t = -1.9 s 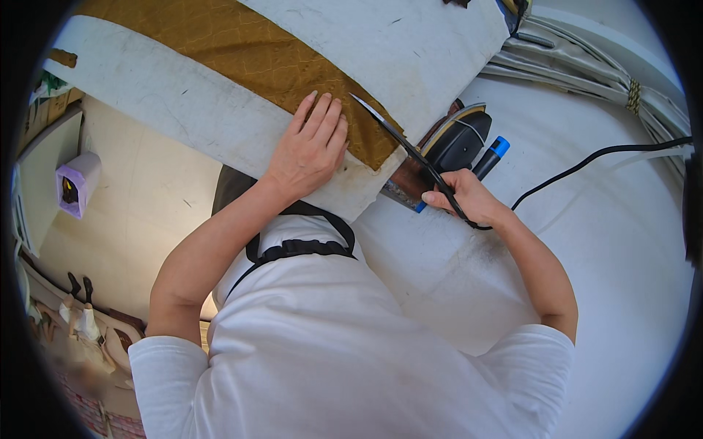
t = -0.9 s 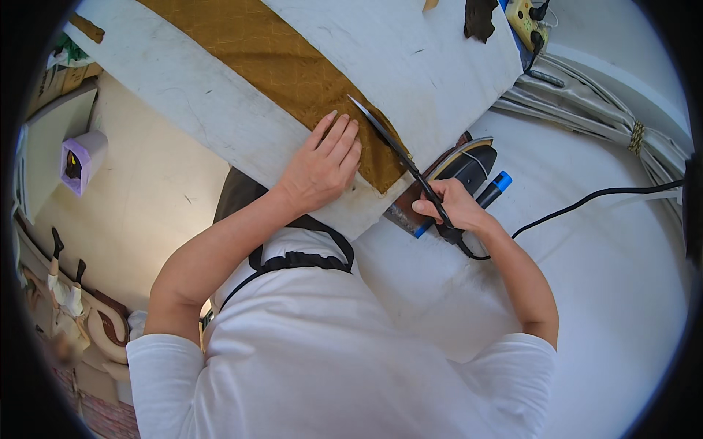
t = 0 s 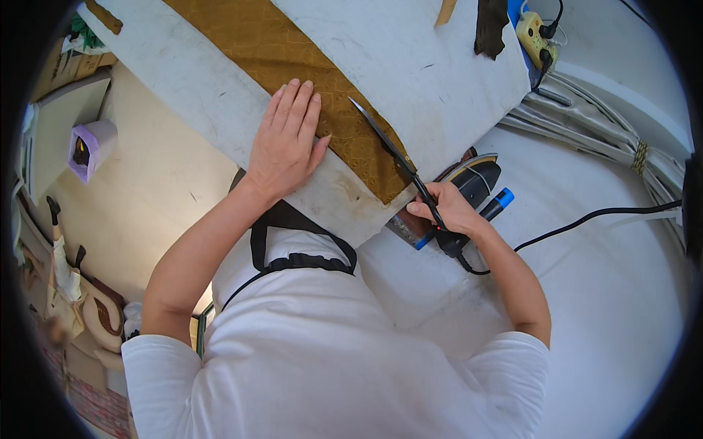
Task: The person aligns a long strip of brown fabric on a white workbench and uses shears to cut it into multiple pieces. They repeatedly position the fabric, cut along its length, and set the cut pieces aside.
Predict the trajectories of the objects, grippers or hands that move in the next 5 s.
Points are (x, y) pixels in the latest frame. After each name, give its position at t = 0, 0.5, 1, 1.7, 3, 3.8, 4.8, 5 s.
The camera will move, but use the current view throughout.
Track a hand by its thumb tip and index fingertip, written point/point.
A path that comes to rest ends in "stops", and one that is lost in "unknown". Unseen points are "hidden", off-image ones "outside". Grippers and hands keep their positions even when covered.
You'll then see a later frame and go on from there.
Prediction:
large black shears: (404, 165) (397, 152) (390, 143) (375, 130) (346, 95) (326, 70) (301, 41) (300, 41)
wide brown patterned fabric strip: (291, 60) (285, 58) (283, 58) (284, 60) (257, 39) (247, 28) (217, 9) (215, 8)
left hand: (323, 139)/(321, 97) (322, 139)/(318, 98) (324, 141)/(319, 100) (325, 143)/(319, 103) (249, 58)/(222, 21) (252, 63)/(226, 24) (186, 10)/outside unknown
right hand: (405, 208)/(425, 212) (401, 198)/(417, 202) (394, 189)/(417, 195) (381, 175)/(407, 187) (344, 137)/(375, 151) (324, 112)/(361, 129) (296, 80)/(333, 95) (293, 78)/(331, 93)

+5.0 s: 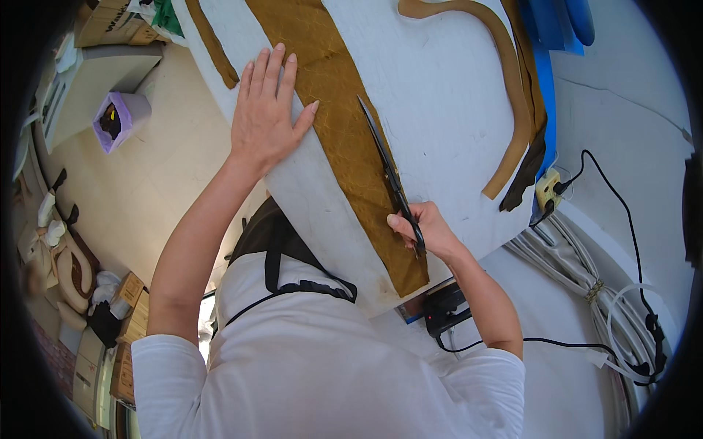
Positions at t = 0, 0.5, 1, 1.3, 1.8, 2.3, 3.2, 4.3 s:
large black shears: (393, 179) (387, 164) (381, 148) (373, 124) (365, 97) (363, 91) (349, 74) (330, 33)
wide brown patterned fabric strip: (342, 122) (338, 117) (336, 109) (334, 106) (325, 89) (317, 61) (295, 35) (287, 20)
right hand: (384, 216)/(402, 230) (378, 202)/(399, 219) (371, 187)/(393, 206) (361, 163)/(386, 187) (355, 137)/(381, 162) (350, 133)/(380, 157) (336, 109)/(363, 138) (315, 61)/(348, 89)

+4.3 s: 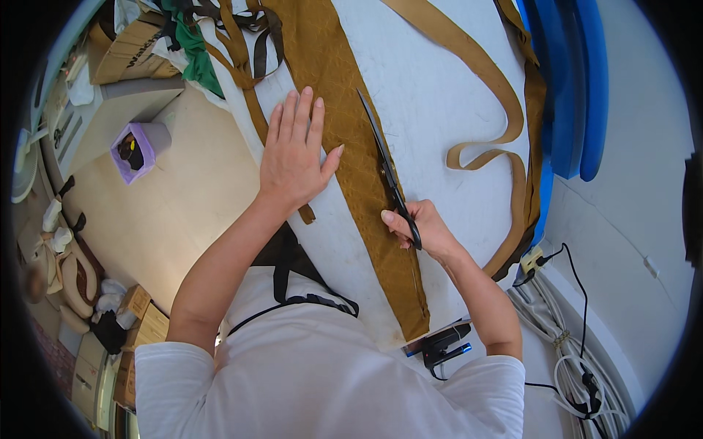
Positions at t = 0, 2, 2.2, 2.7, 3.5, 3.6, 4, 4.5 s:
large black shears: (390, 176) (363, 99) (359, 93) (354, 72) (337, 41) (337, 40) (335, 24) (327, 10)
wide brown patterned fabric strip: (356, 159) hidden (332, 109) (330, 105) (309, 59) (310, 59) (309, 51) (306, 46)
right hand: (380, 210)/(400, 230) (351, 136)/(371, 165) (348, 126)/(371, 157) (341, 106)/(363, 139) (327, 80)/(352, 115) (326, 83)/(353, 116) (324, 67)/(353, 100) (318, 51)/(348, 84)

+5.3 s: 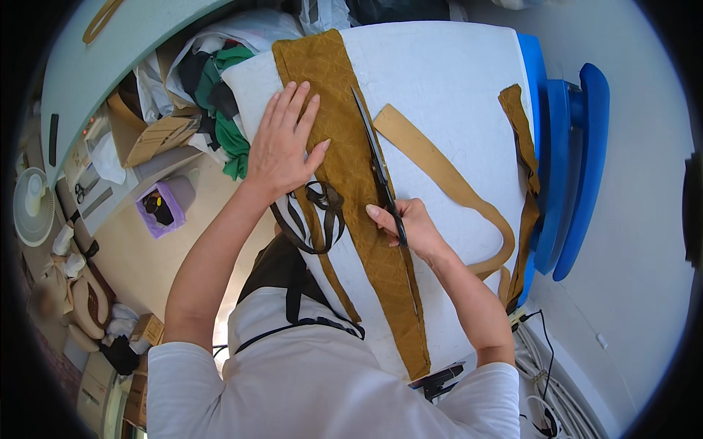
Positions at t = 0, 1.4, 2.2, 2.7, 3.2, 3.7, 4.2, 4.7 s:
large black shears: (380, 173) (365, 121) (495, 186) (494, 193) stops
wide brown patterned fabric strip: (358, 214) (361, 203) (372, 228) (389, 290) (392, 315) (377, 293) (378, 294) (391, 307)
thin brown fabric offcut: hidden hidden (355, 209) (355, 209) (355, 209) (365, 235) (387, 270) (436, 291)
left hand: (321, 139)/(316, 95) (323, 144)/(317, 98) (316, 160)/(317, 119) (348, 282)/(364, 275) (394, 311)/(403, 308) (417, 312)/(428, 312) (417, 311)/(423, 317) (384, 301)/(394, 298)
right hand: (368, 207)/(386, 229) (353, 154)/(375, 182) (471, 211)/(479, 211) (426, 349)/(426, 349) (413, 366)/(413, 370) stops

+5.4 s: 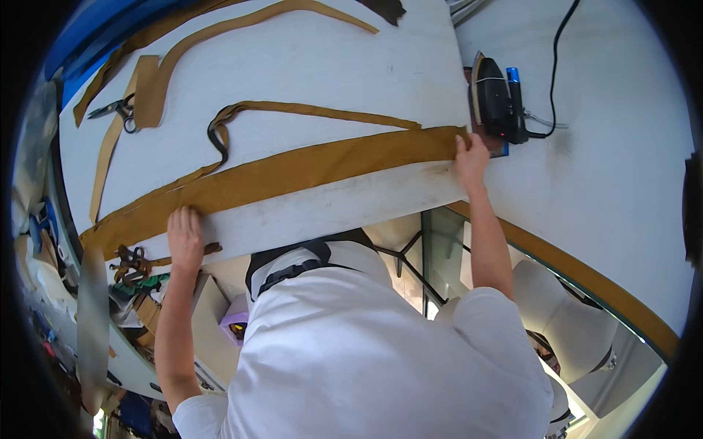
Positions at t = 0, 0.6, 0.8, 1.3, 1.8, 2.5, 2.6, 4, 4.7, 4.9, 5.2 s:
wide brown patterned fabric strip: (286, 172) (256, 181) (267, 177) (248, 183) (181, 206) (159, 208) (159, 208) (155, 222) (152, 223) (150, 223) (145, 224)
long tan band: (152, 93) (152, 93) (152, 93) (152, 93) (152, 93) (141, 81) (146, 72) (132, 83) stops
left hand: (196, 223)/(194, 210) (281, 207)/(276, 200) (293, 205)/(287, 198) (283, 210)/(279, 197) (105, 266)/(104, 270) (107, 242)/(104, 247) (107, 244)/(105, 248) (104, 243)/(95, 243) (105, 244)/(98, 244) (104, 245)/(99, 246) (102, 245)/(92, 242)
right hand: (460, 136)/(467, 136) (527, 151)/(533, 151) (535, 154)/(540, 154) (485, 150)/(493, 147) (259, 183)/(259, 176) (111, 194)/(103, 183) (111, 182)/(103, 168) (98, 226)/(98, 218) (98, 226)/(98, 218) (99, 227)/(98, 222) (97, 230)/(96, 226)

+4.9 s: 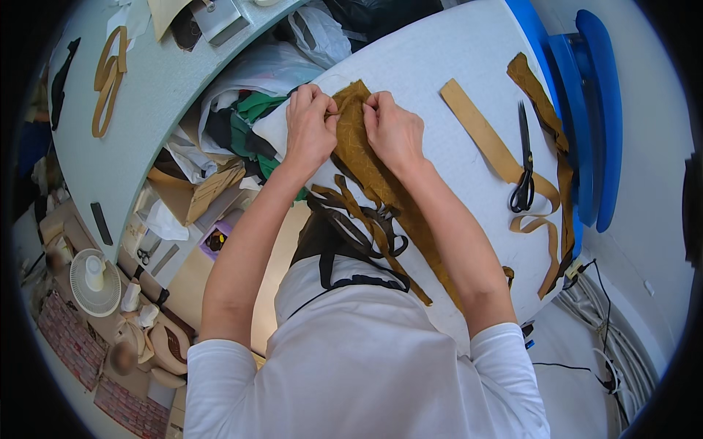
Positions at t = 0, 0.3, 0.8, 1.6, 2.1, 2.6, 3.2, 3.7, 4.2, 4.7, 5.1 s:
large black shears: (527, 162) (527, 162) (527, 162) (528, 161) (528, 159) (526, 147) (511, 200) (413, 242) (408, 218) stops
wide brown patterned fabric strip: (398, 200) (399, 199) (400, 199) (416, 209) (426, 224) stops
tangled brown and dark fabric scraps: (366, 221) (366, 221) (366, 221) (366, 221) (366, 221) (369, 220) (374, 225) (376, 225) (375, 225) (384, 235) (379, 225)
left hand: (334, 117)/(331, 108) (336, 117)/(338, 94) (329, 119)/(318, 112) (363, 137)/(370, 120) (327, 192)/(319, 173) (332, 176)/(328, 166) (336, 188)/(340, 181) (345, 188)/(349, 178) (347, 200)/(347, 193) (379, 198)/(366, 185) (360, 201)/(349, 193)
right hand: (367, 109)/(375, 106) (367, 111)/(374, 108) (371, 107)/(377, 104) (516, 194)/(519, 190) (521, 194)/(531, 182) (521, 180)/(530, 171) (505, 237)/(494, 237) (428, 280)/(429, 283) (411, 248)/(431, 256) stops

